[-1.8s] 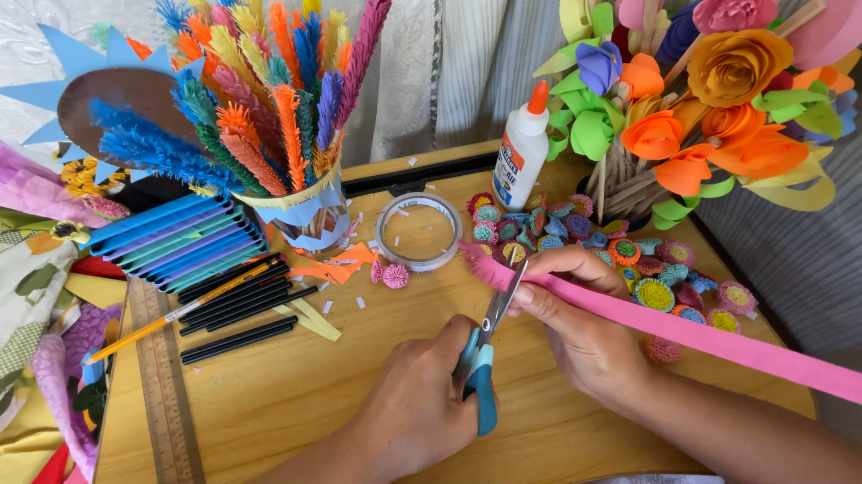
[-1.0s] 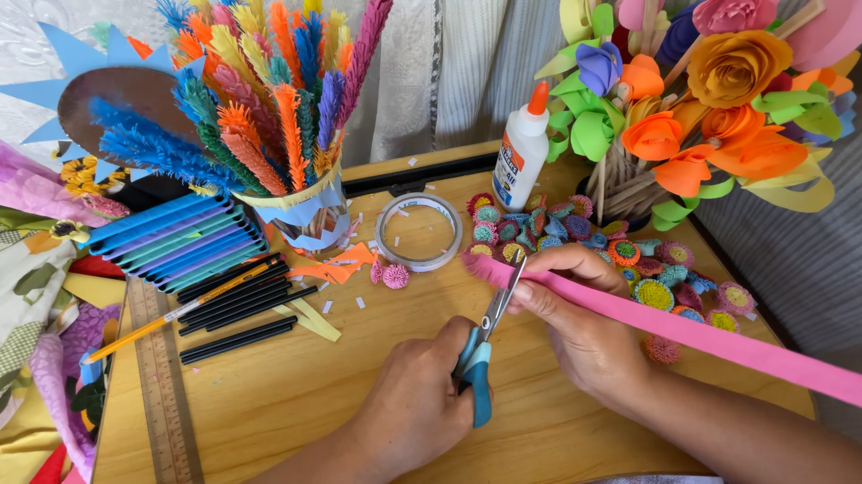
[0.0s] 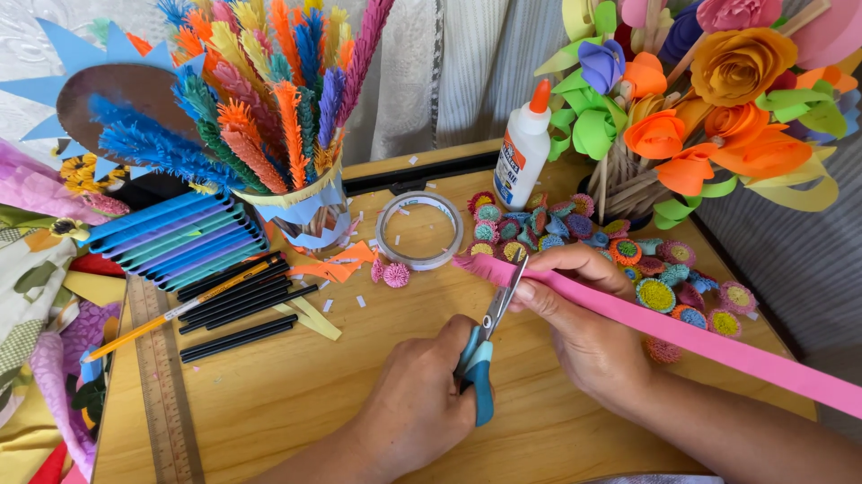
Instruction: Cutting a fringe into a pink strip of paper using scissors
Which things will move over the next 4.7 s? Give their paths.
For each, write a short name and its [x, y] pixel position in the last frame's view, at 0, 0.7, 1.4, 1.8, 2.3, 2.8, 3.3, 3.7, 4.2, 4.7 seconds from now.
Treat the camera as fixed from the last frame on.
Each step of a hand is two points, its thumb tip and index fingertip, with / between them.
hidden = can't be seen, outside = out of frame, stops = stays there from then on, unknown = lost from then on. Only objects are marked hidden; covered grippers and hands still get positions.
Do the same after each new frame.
pink paper strip: [663, 327] [667, 328] [666, 318] [662, 313] [661, 314] [661, 313] [662, 313] [659, 309] [661, 311] [665, 315]
left hand: [468, 388]/[471, 360] [481, 394]/[473, 367] [487, 395]/[476, 370] [489, 395]/[483, 357] [478, 388]/[475, 359] [472, 388]/[473, 359] [477, 387]/[470, 360] [470, 387]/[470, 359] [467, 384]/[471, 357] [476, 393]/[473, 364]

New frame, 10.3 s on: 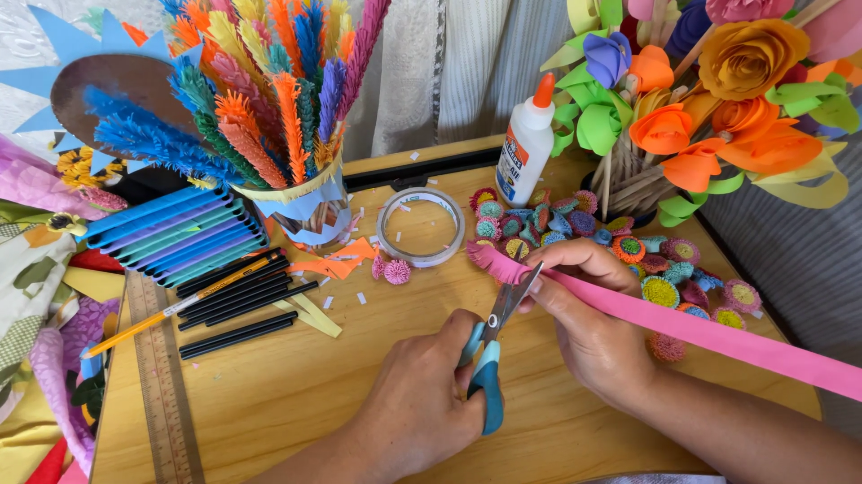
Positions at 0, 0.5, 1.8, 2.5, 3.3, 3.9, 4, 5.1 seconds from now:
blue-handled scissors: [490, 328] [489, 327] [490, 326] [489, 325] [487, 323] [531, 292] [534, 289] [563, 283]
pink paper strip: [667, 321] [667, 323] [664, 311] [665, 307] [668, 313] [742, 284] [752, 282] [777, 274]
left hand: [471, 391]/[474, 360] [474, 390]/[475, 361] [471, 386]/[473, 359] [471, 386]/[473, 359] [495, 379]/[475, 358] [527, 363]/[512, 320] [530, 362]/[514, 316] [568, 350]/[538, 311]
right hand: [529, 281]/[536, 268] [528, 283]/[535, 270] [533, 276]/[540, 266] [534, 280]/[544, 266] [520, 284]/[530, 269] [584, 253]/[600, 234] [590, 250]/[605, 232] [616, 239]/[629, 228]

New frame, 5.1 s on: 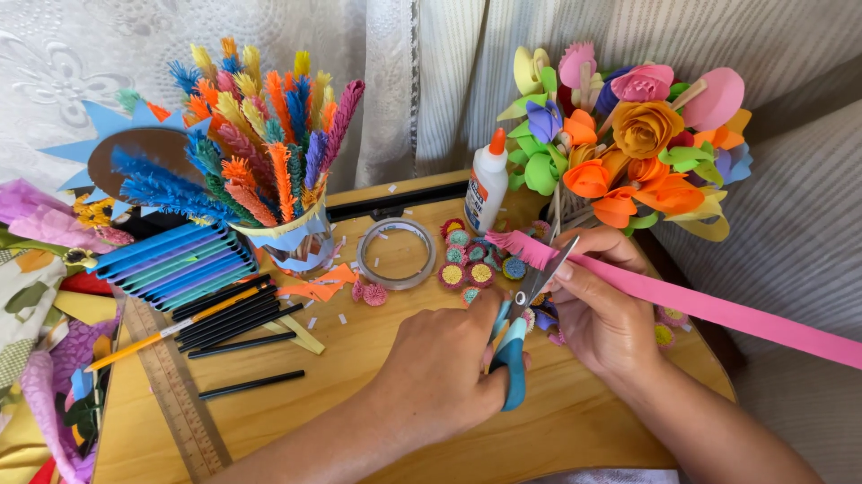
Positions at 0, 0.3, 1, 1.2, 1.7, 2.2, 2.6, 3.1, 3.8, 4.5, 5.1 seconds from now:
blue-handled scissors: [517, 305] [515, 302] [513, 305] [513, 305] [513, 304] [514, 305] [513, 305] [492, 277] [462, 251] stops
pink paper strip: [676, 298] [680, 296] [680, 294] [679, 294] [682, 297] [682, 297] [681, 295] [664, 244] [614, 210] [609, 207] [605, 213]
left hand: [521, 363]/[497, 330] [505, 366]/[489, 336] [494, 365]/[490, 334] [493, 366]/[489, 333] [489, 368]/[484, 339] [500, 368]/[487, 347] [498, 365]/[488, 338] [482, 338]/[475, 308] [468, 296]/[457, 270] [470, 309]/[451, 284] [462, 297]/[446, 278]
right hand: [556, 269]/[566, 260] [555, 267]/[567, 255] [551, 265]/[561, 254] [550, 264]/[558, 252] [551, 264]/[564, 251] [553, 267]/[566, 254] [551, 263]/[562, 249] [528, 228]/[541, 212] [486, 191]/[499, 175] [488, 194]/[498, 177] [484, 188]/[495, 173]

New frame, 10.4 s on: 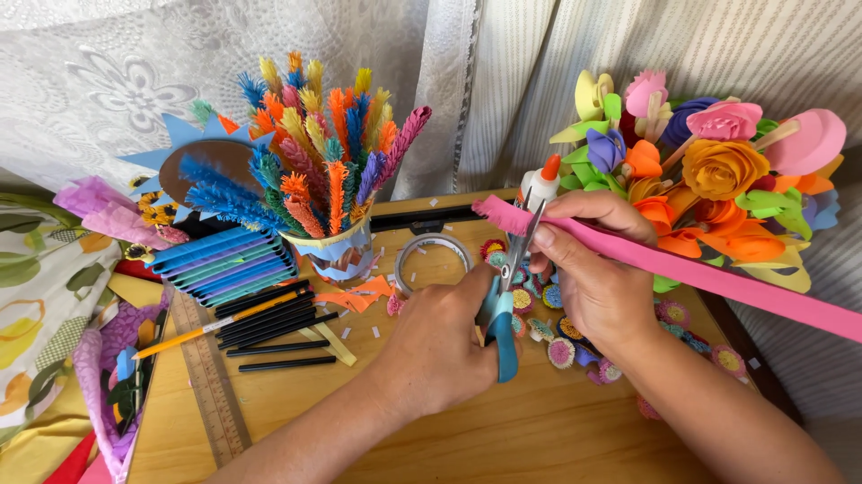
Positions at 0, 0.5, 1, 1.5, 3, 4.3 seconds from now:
left hand: [514, 336]/[492, 311] [507, 334]/[479, 303] [504, 330]/[480, 304] [500, 330]/[477, 302] [506, 333]/[481, 309] [508, 336]/[483, 309]

